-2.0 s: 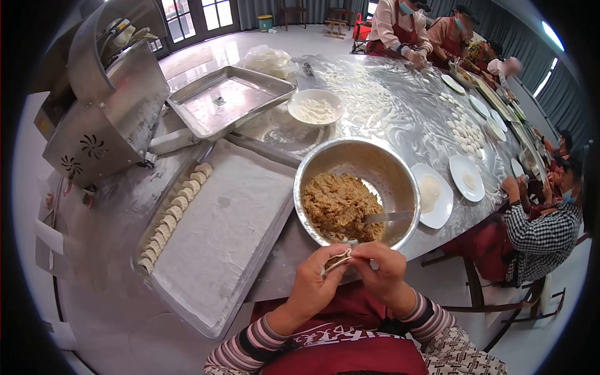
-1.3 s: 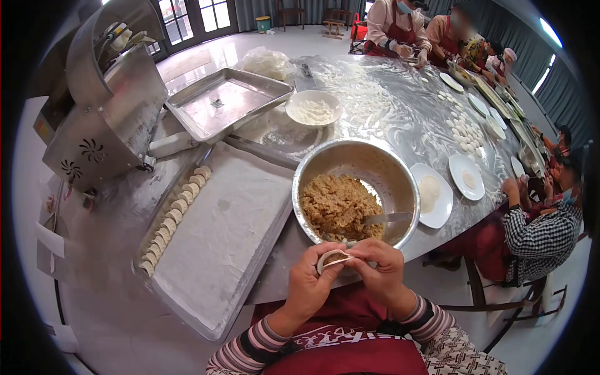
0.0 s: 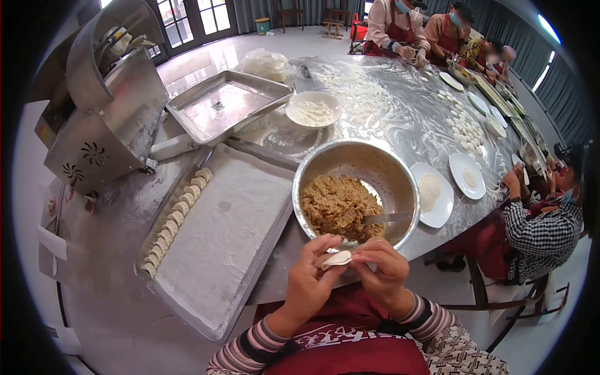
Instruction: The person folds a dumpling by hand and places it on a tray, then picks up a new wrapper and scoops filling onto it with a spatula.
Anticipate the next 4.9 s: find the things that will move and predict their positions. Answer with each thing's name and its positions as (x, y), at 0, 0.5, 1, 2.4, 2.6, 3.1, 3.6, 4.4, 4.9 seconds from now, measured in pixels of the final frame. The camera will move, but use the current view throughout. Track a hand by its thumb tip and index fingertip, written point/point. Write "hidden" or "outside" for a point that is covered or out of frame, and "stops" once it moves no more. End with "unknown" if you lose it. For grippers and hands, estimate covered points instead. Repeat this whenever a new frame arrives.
left hand: (340, 262)/(338, 243) (335, 260)/(339, 241) (345, 267)/(341, 241) (343, 276)/(350, 241) (347, 274)/(344, 238) (340, 272)/(337, 235) (344, 271)/(340, 240) (345, 276)/(354, 258) (342, 272)/(344, 252)
right hand: (349, 264)/(355, 256) (347, 260)/(351, 251) (347, 259)/(352, 252) (345, 269)/(345, 256) (346, 265)/(347, 257) (339, 267)/(342, 260) (336, 266)/(338, 260) (329, 283)/(320, 269) (326, 279)/(316, 263)

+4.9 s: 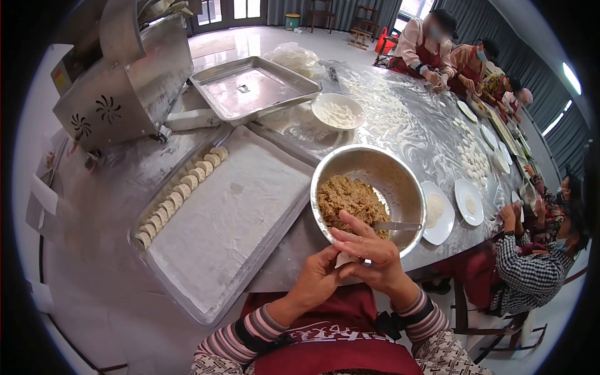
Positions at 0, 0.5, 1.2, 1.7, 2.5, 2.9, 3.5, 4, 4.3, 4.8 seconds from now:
folded dumpling: (345, 262) (338, 257) (340, 256) (344, 251) (349, 246) (353, 248) (351, 253) (349, 257) (345, 261) hidden
left hand: (352, 269)/(357, 250) (348, 264)/(348, 240) (351, 262)/(350, 236) (358, 258)/(356, 233) (359, 253)/(357, 230) (339, 236)/(358, 229) (332, 230)/(363, 233) (334, 230)/(365, 238) (336, 227)/(368, 238) (337, 223)/(370, 240)
right hand: (339, 273)/(333, 256) (337, 273)/(331, 258) (342, 265)/(342, 246) (348, 258)/(352, 241) (359, 246)/(365, 233) (361, 249)/(365, 235) (354, 260)/(354, 246) (353, 265)/(349, 254) (351, 268)/(344, 258) (347, 270)/(345, 266)

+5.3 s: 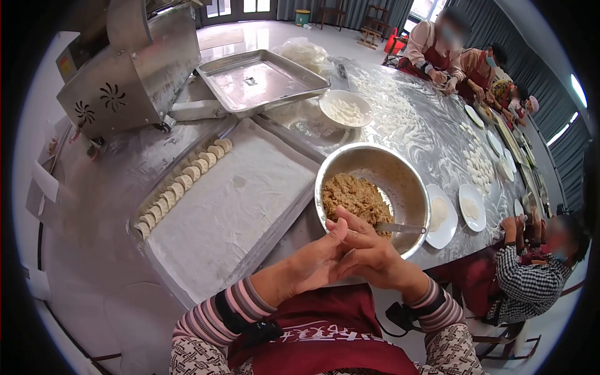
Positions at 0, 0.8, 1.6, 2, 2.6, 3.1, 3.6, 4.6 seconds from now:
folded dumpling: hidden (346, 261) (343, 256) (344, 255) (337, 254) (280, 185) (247, 142) (228, 134)
left hand: (338, 216)/(372, 234) (330, 230)/(366, 244) (324, 237)/(358, 237) (326, 239)/(357, 234) (310, 237)/(344, 227) (214, 228)/(270, 234) (111, 234)/(113, 230) (126, 238)/(120, 231)
right hand: (345, 271)/(342, 269) (345, 271)/(340, 257) (343, 265)/(342, 253) (346, 260)/(349, 250) (346, 257)/(352, 240) (262, 278)/(234, 258) (243, 146)/(245, 147) (228, 133)/(233, 133)

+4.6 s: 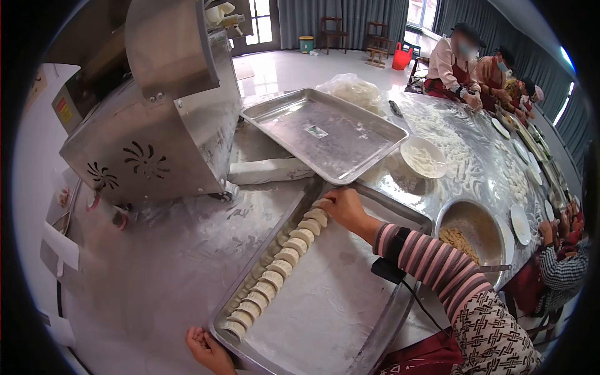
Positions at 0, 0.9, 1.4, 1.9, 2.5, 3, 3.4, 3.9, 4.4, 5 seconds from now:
round dumpling wrapper: hidden hidden (516, 240) (511, 240) (505, 240) (461, 278) (446, 287) (446, 288) (448, 290) (441, 297)
left hand: (204, 335)/(192, 327) (193, 328)/(184, 321) (198, 336)/(195, 332) unknown

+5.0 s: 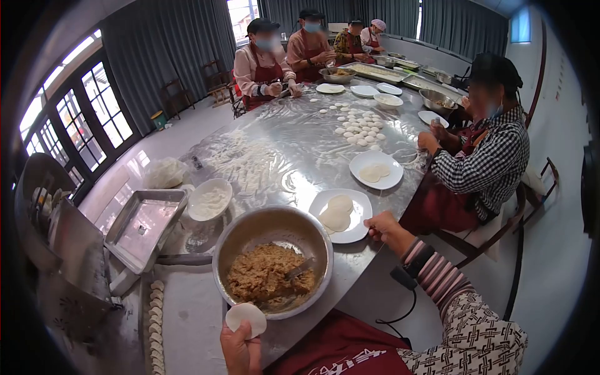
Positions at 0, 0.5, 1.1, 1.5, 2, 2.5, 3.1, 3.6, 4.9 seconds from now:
round dumpling wrapper: (246, 321) (225, 329) (224, 329) (239, 328) (250, 342) (255, 339) (250, 340) (251, 341) (219, 339)
white plate of wrappers: (340, 216) (372, 78) (345, 209) stops
metal spatula: (300, 269) (300, 269) (300, 269) (300, 269) (294, 272) (288, 277) (286, 276) (285, 276) (291, 277)
left hand: (247, 323)/(237, 306) (223, 327)/(224, 315) (233, 318)/(230, 309) (238, 329)/(234, 315) (248, 349)/(247, 336) (254, 350)/(255, 340) (243, 344)/(250, 335) (247, 344)/(251, 334) (222, 350)/(228, 340)
right hand: (363, 223)/(369, 224) (424, 93)/(424, 90) (370, 214)/(370, 218) (363, 230)/(366, 228) (298, 270)/(299, 260) (282, 280)/(283, 274) (281, 281)/(283, 273) (281, 281)/(283, 273) (300, 277)/(296, 270)

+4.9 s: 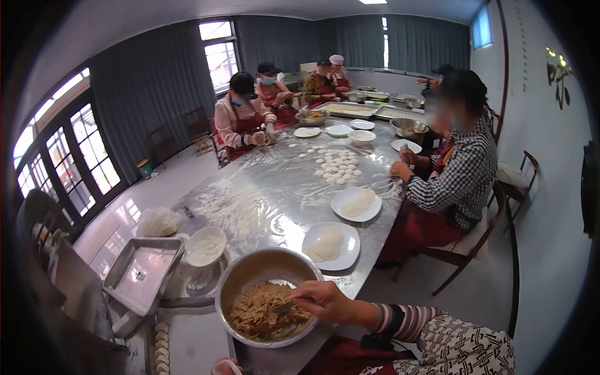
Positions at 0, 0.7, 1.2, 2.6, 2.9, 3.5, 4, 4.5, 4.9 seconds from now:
round dumpling wrapper: (230, 367) (260, 363) (257, 361) (254, 338) (252, 338) (239, 350) (247, 360) (255, 355) (256, 359)
metal spatula: (289, 306) (292, 302) (283, 318) (272, 342) (269, 333) (284, 326) (282, 331) (273, 342) (283, 326)
left hand: (235, 374)/(239, 365) (266, 367)/(255, 352) (260, 364)/(253, 350) (226, 339)/(241, 322) (227, 339)/(241, 323) (214, 353)/(231, 338) (224, 362)/(238, 351) (236, 353)/(249, 343) (236, 358)/(249, 349)
right hand: (297, 304)/(293, 298) (310, 297)/(305, 295) (289, 317)/(282, 315) (297, 356)/(291, 353) (297, 351)/(287, 348) (293, 327)/(285, 324) (289, 328)/(284, 326) (292, 339)/(284, 337) (295, 326)/(290, 324)

